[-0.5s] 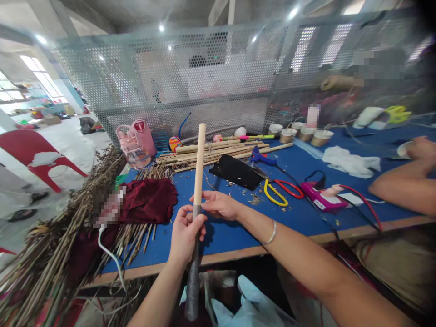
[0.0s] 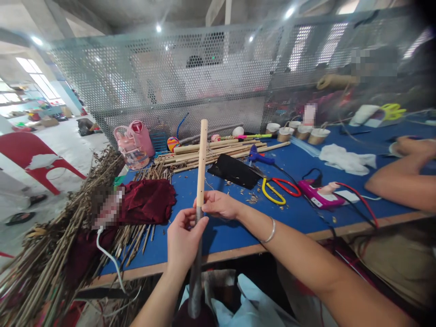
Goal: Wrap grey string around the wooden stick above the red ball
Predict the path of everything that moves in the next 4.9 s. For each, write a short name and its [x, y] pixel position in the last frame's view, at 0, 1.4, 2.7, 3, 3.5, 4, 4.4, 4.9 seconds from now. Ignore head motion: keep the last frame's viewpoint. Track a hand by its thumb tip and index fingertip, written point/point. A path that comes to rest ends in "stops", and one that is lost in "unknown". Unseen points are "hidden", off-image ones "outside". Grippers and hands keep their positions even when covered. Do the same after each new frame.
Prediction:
wooden stick with grey wrapping: [200, 211] [196, 212] [200, 212] [198, 211] [197, 213] [199, 174] [207, 183] [203, 180]
thin grey string: hidden [209, 184] [211, 188] [210, 185] [208, 185] [219, 187] [221, 193] [222, 193]
left hand: [205, 217]/[199, 210] [198, 215]/[192, 211] [203, 214]/[196, 204] [198, 214]/[187, 201] [205, 222]/[194, 208] [205, 172]/[203, 171] [213, 183]/[209, 183] [206, 179]/[207, 181]
right hand: [202, 210]/[195, 206] [199, 211]/[191, 210] [202, 209]/[198, 207] [203, 210]/[196, 208] [201, 210]/[196, 206] [197, 165]/[200, 168] [203, 174]/[207, 178] [202, 172]/[204, 176]

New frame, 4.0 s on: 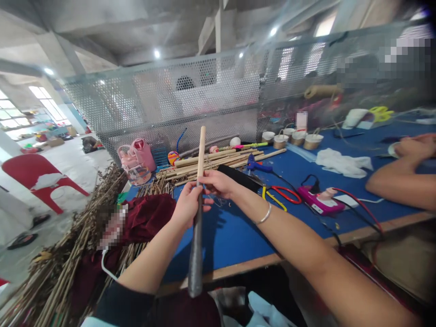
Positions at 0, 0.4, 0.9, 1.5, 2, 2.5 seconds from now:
wooden stick with grey wrapping: [200, 188] [208, 196] [204, 194] [199, 192] [192, 193] [192, 195]
thin grey string: [219, 201] [222, 205] [224, 206] [217, 206] [197, 191] [198, 191]
left hand: [205, 187]/[203, 185] [213, 196]/[210, 196] [207, 193]/[208, 194] [201, 191]/[202, 191] [191, 189]/[196, 191] [192, 191]/[194, 195]
right hand: [197, 180]/[200, 183] [204, 188]/[208, 190] [202, 186]/[205, 190] [198, 186]/[198, 188] [196, 191]/[199, 195] [199, 191]/[200, 196]

